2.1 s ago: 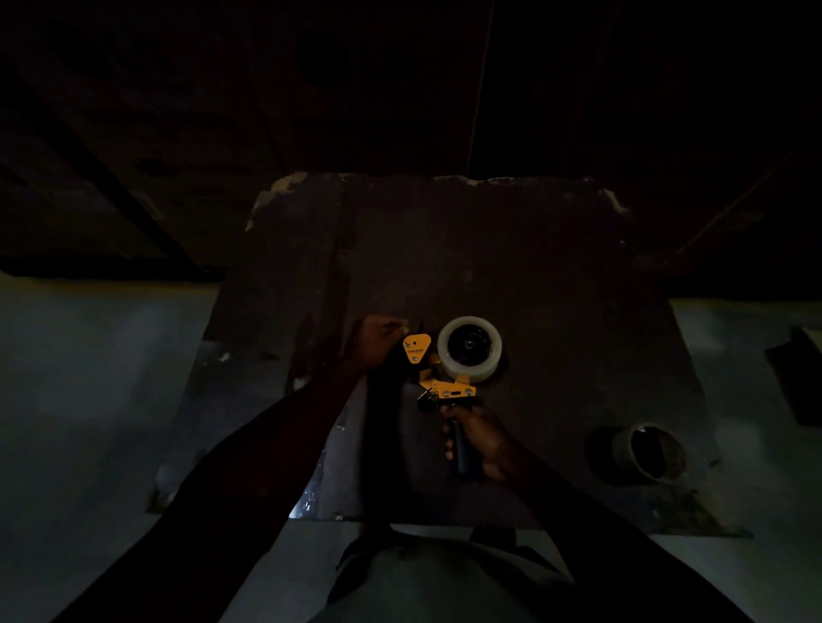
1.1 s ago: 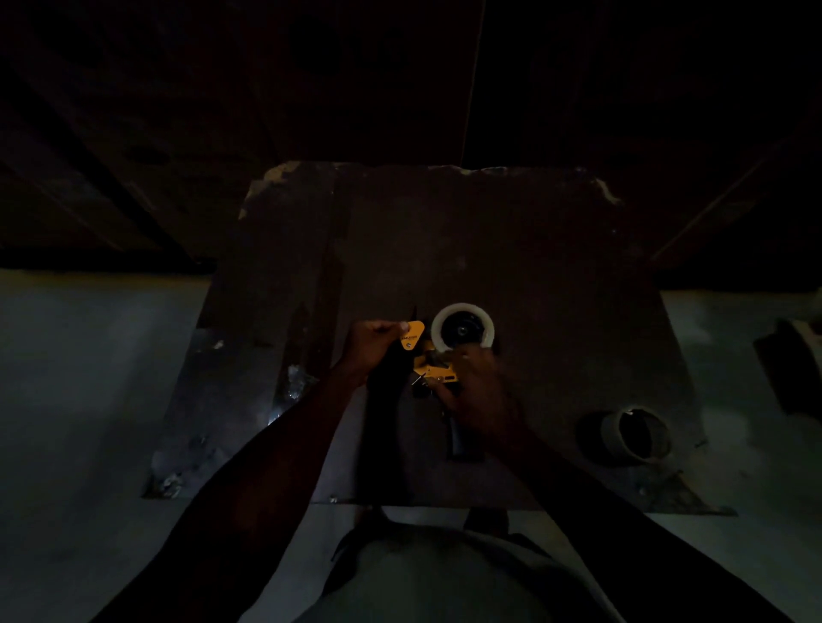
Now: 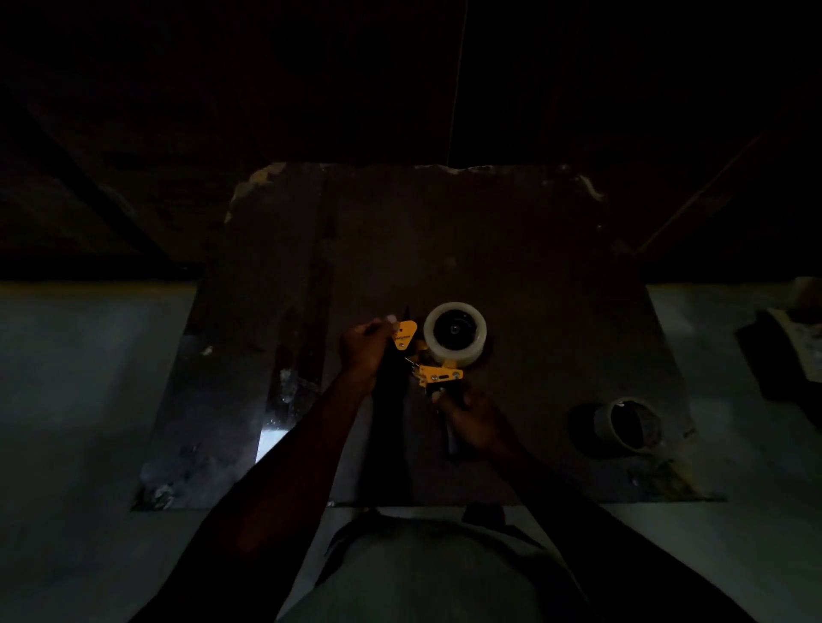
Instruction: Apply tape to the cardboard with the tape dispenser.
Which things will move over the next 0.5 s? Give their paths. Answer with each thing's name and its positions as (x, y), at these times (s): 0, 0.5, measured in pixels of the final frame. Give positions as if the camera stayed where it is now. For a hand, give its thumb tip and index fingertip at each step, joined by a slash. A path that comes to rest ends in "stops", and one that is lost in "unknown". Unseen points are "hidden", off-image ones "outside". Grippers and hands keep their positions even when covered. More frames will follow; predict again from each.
left hand: (396, 320)/(391, 329) (405, 316)/(409, 352)

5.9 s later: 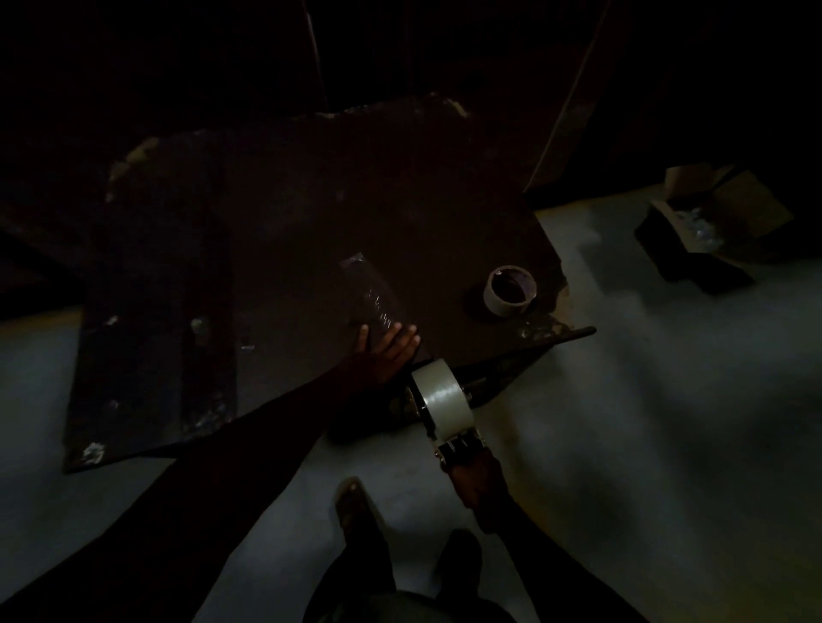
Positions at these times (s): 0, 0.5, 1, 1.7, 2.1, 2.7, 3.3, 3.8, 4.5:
yellow and black tape dispenser with clear tape roll: hidden hidden (479, 446) (457, 375) (389, 308) (367, 161) (332, 82) (324, 81) (312, 77)
left hand: (391, 360)/(400, 345) (404, 383)/(415, 338) (406, 389)/(416, 336) (394, 383)/(401, 365) (338, 318)/(338, 276) (296, 181)/(297, 171) (236, 101)/(241, 92) (184, 39)/(184, 31) (218, 25)/(221, 9)

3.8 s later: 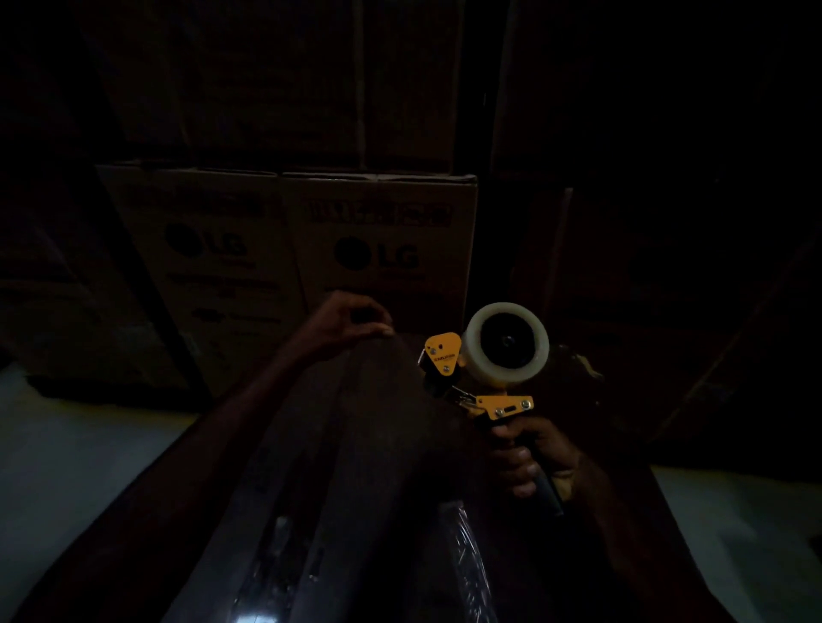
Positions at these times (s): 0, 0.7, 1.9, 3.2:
yellow and black tape dispenser with clear tape roll: (488, 392) (479, 389) (471, 408) (445, 450)
left hand: (388, 332)/(390, 325) (416, 328)/(422, 316) (424, 366)/(427, 359) (412, 416)/(414, 417)
right hand: (492, 433)/(505, 441) (482, 434)/(495, 439) (463, 444)/(478, 453) (433, 472)/(431, 480)

